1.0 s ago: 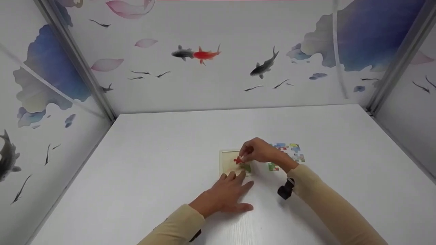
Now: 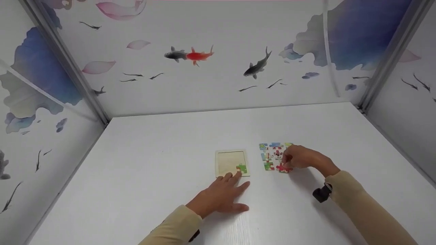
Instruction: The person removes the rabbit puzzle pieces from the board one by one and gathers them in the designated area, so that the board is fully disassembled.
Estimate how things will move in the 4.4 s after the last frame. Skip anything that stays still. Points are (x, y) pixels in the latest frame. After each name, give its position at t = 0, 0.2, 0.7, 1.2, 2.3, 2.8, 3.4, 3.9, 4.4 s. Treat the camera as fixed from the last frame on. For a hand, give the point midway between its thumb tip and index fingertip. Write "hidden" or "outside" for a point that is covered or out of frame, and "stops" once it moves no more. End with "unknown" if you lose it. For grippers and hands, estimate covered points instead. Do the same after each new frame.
green corner puzzle piece: (242, 169) (242, 169) (242, 169) (242, 169) (239, 169) (239, 169) (239, 169) (239, 167) (268, 157)
right hand: (286, 167) (284, 164) (287, 167) (290, 166) (246, 167) (244, 169) (241, 170) (242, 163) (272, 153)

